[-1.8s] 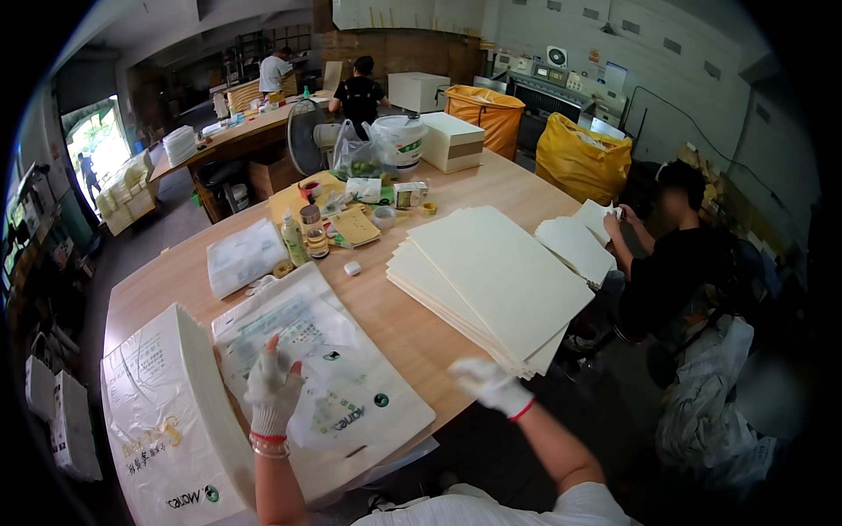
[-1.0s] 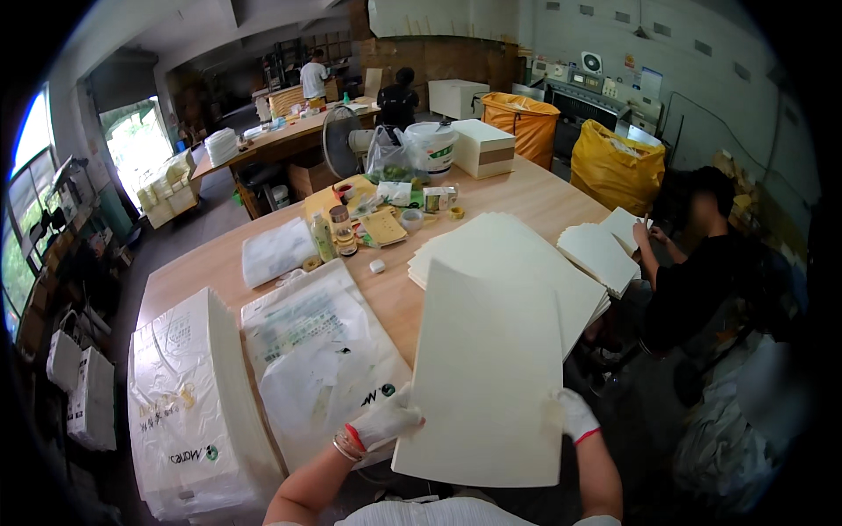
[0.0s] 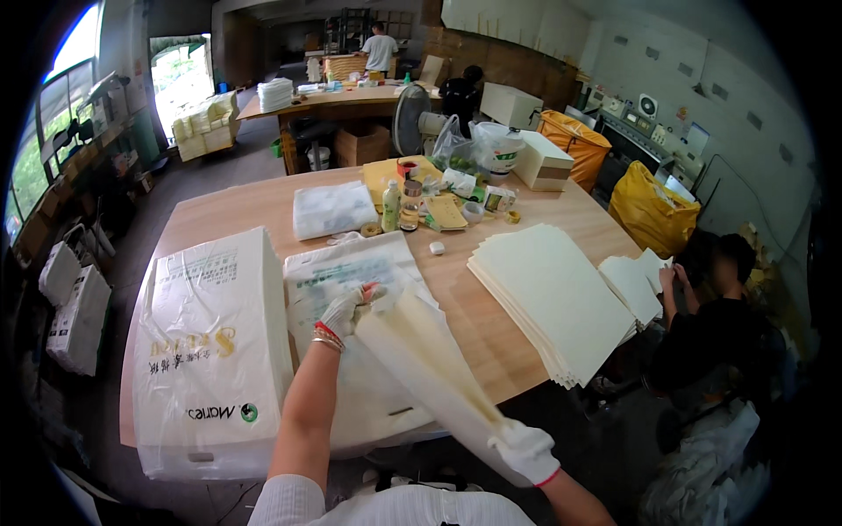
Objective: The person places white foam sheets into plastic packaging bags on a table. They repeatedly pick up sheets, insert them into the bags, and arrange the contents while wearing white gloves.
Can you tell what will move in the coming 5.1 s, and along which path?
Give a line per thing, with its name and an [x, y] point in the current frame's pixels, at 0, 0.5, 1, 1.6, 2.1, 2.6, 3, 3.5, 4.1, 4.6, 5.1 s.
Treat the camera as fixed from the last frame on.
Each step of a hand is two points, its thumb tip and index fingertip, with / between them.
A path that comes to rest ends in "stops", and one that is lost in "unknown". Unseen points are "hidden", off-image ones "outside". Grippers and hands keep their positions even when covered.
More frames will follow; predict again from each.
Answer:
white foam sheet: [434, 379] [449, 341] [407, 364] [415, 394] [410, 368] [414, 376] [268, 331] [206, 337] stops
printed plastic bag: [358, 335] [429, 294] [398, 282] [410, 371] [410, 368] [414, 376] [268, 333] [206, 341] stops
printed plastic bag: hidden [371, 265] [371, 265] [371, 265] [371, 265] [371, 265] [371, 265] [371, 265] [382, 328] [375, 323] [369, 320]
left hand: [372, 293]/[379, 287] [493, 382]/[495, 347] [337, 342]/[336, 334] [350, 464]/[344, 459] [348, 476]/[346, 477] [349, 473]/[349, 475] [196, 490]/[202, 485] [274, 502]/[272, 504] [394, 398]/[391, 403] [387, 369]/[388, 375] [380, 282]/[376, 267]
right hand: [495, 441]/[500, 430] [459, 374]/[460, 355] [473, 331]/[475, 318] [506, 422]/[507, 392] [511, 412]/[509, 391] [519, 443]/[515, 430] [392, 411]/[381, 405] [362, 476]/[354, 470] [422, 438]/[416, 440] [396, 383]/[399, 383] [385, 343]/[391, 321]

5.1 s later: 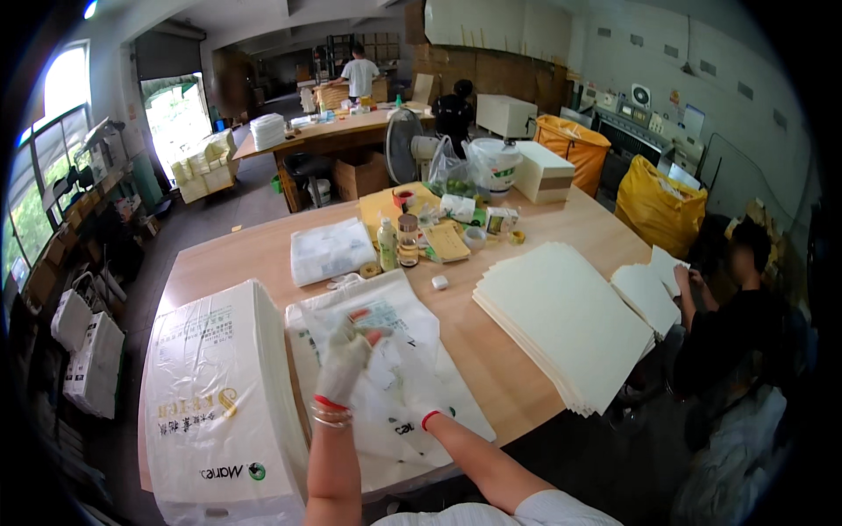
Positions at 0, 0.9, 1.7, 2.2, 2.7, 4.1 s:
white foam sheet: [566, 318] [579, 312] [545, 403] [462, 397] [446, 390] [421, 407]
printed plastic bag: [375, 368] [396, 377] [396, 377] [371, 365] [417, 332] [422, 411]
left hand: [379, 334]/[374, 318] [508, 448]/[514, 431] [488, 442]/[481, 408] [383, 316]/[391, 314] [477, 413]/[477, 386] [392, 501]/[390, 500]
right hand: [395, 387]/[400, 365] [612, 381]/[616, 377] [548, 445]/[554, 437] [520, 475]/[525, 471] [499, 380]/[508, 368] [542, 450]/[537, 445]

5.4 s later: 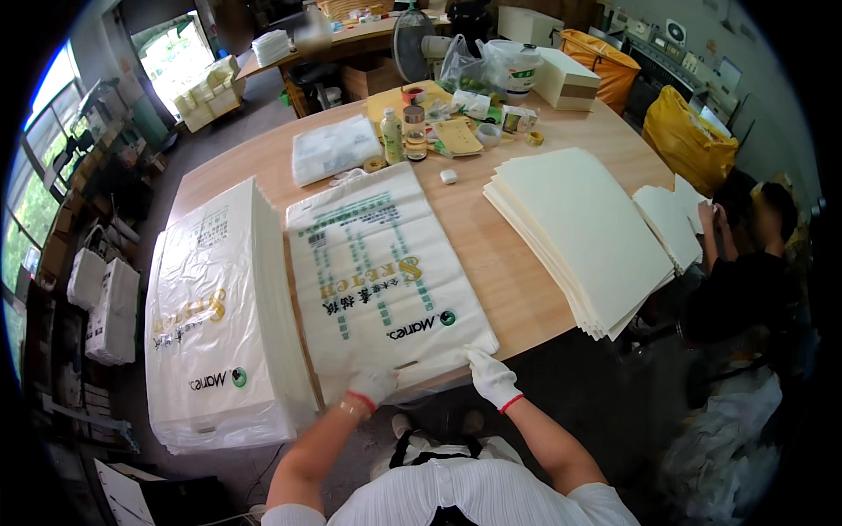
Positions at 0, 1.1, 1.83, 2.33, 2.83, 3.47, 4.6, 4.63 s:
white foam sheet: [585, 234] [585, 234] [585, 234] [585, 234] [594, 230] [563, 327] [468, 298] [470, 295]
printed plastic bag: [382, 279] [384, 279] [397, 271] [411, 279] [403, 274] [403, 274] [414, 247] [420, 243]
left hand: [402, 377]/[390, 378] [403, 340]/[401, 342] [392, 227]/[390, 200] [418, 286]/[418, 258] [542, 381]/[546, 372] [507, 367]/[518, 350] [507, 305]/[518, 283] [506, 316]/[517, 294]
right hand: [472, 366]/[467, 351] [426, 372]/[420, 370] [416, 314]/[419, 287] [603, 323]/[616, 286] [605, 322]/[612, 306] [615, 365]/[605, 366] [500, 346]/[506, 333] [503, 336]/[508, 322]

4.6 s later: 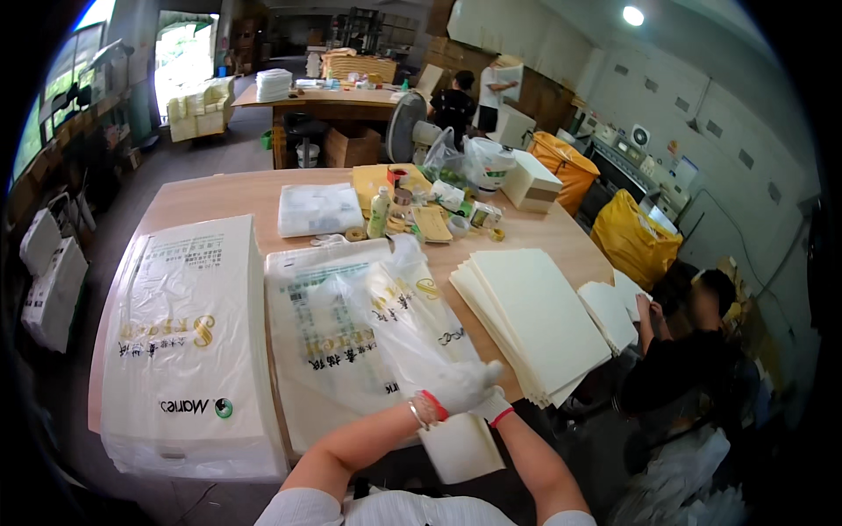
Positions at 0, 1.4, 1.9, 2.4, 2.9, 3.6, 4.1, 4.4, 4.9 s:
white foam sheet: [428, 366] [389, 368] [285, 329] [191, 321] stops
printed plastic bag: [401, 313] [390, 372] [286, 334] [191, 326] stops
printed plastic bag: [326, 352] [326, 352] [326, 352] [326, 352] [363, 333] [360, 343] [355, 347] [354, 342] [360, 334]
left hand: [475, 381]/[484, 363] [328, 484]/[325, 482] [195, 475]/[193, 474] [235, 482]/[226, 478] [380, 419]/[365, 419] [371, 458]/[368, 442] [377, 437]/[376, 435] [378, 405]/[377, 405] [375, 362]/[379, 363]
right hand: [461, 402]/[465, 390] [489, 448]/[489, 429] [398, 423]/[386, 411] [331, 464]/[320, 457] [426, 406]/[422, 396] [394, 401]/[392, 375] [439, 433]/[433, 435] [393, 416]/[395, 415] [396, 372]/[399, 371]

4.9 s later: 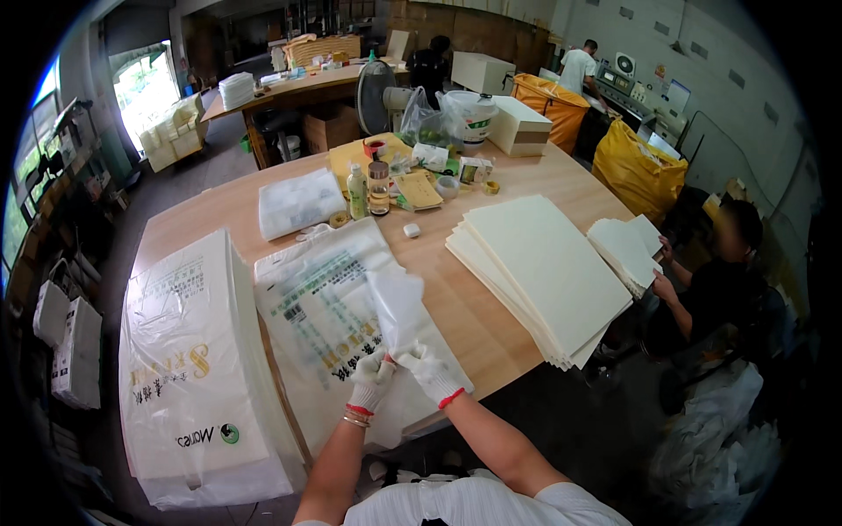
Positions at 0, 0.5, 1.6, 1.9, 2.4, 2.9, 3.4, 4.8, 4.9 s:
white foam sheet: [545, 272] [545, 272] [545, 272] [545, 272] [554, 263] [530, 356] [544, 353] [391, 369] [394, 376]
printed plastic bag: [355, 326] [367, 324] [389, 330] [405, 342] [383, 329] [383, 329] [383, 329] [358, 301] [364, 311]
left hand: [375, 353]/[381, 353] [400, 359]/[405, 359] [369, 285]/[362, 260] [372, 312]/[360, 272] [511, 393]/[512, 382] [489, 380]/[487, 370] [435, 332]/[416, 296] [315, 378]/[304, 372] [317, 394]/[306, 388]
right hand: [397, 361]/[402, 357] [425, 356]/[420, 355] [401, 367]/[400, 350] [520, 372]/[521, 347] [567, 333]/[573, 312] [588, 380]/[580, 377] [544, 402]/[551, 391] [463, 335]/[462, 311] [468, 350]/[466, 324]

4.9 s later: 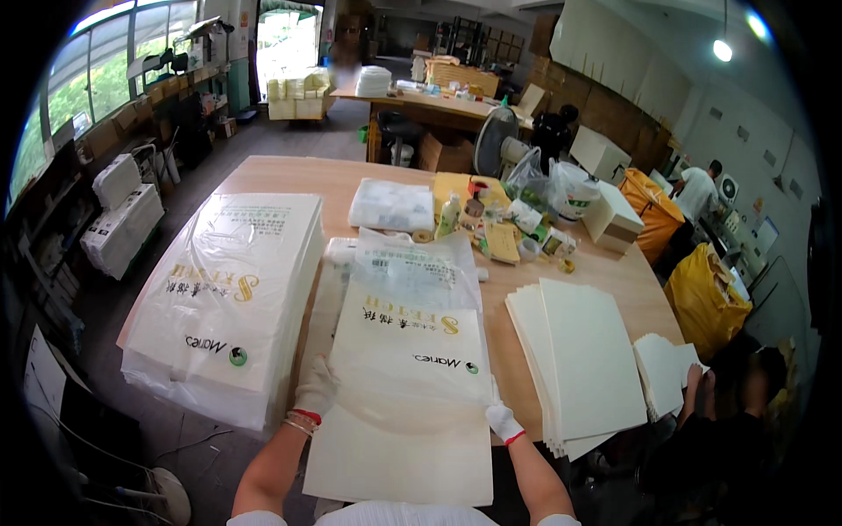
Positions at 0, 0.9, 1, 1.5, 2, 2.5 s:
white foam sheet: [405, 392] [396, 378] [388, 376] [219, 278] [239, 278] [239, 278]
printed plastic bag: [410, 322] [396, 382] [387, 381] [217, 282] [237, 281] [237, 281]
printed plastic bag: [334, 283] [334, 283] [334, 283] [334, 283] [334, 283] [403, 329]
left hand: [330, 371]/[323, 362] [308, 448]/[310, 449] [312, 432]/[312, 434] [97, 328]/[102, 323] [381, 422]/[381, 410] [397, 374]/[396, 373]
right hand: [482, 400]/[492, 377] [480, 468]/[473, 461] [450, 462]/[442, 455] [258, 407]/[255, 416] [411, 453]/[407, 449] [408, 388]/[406, 382]

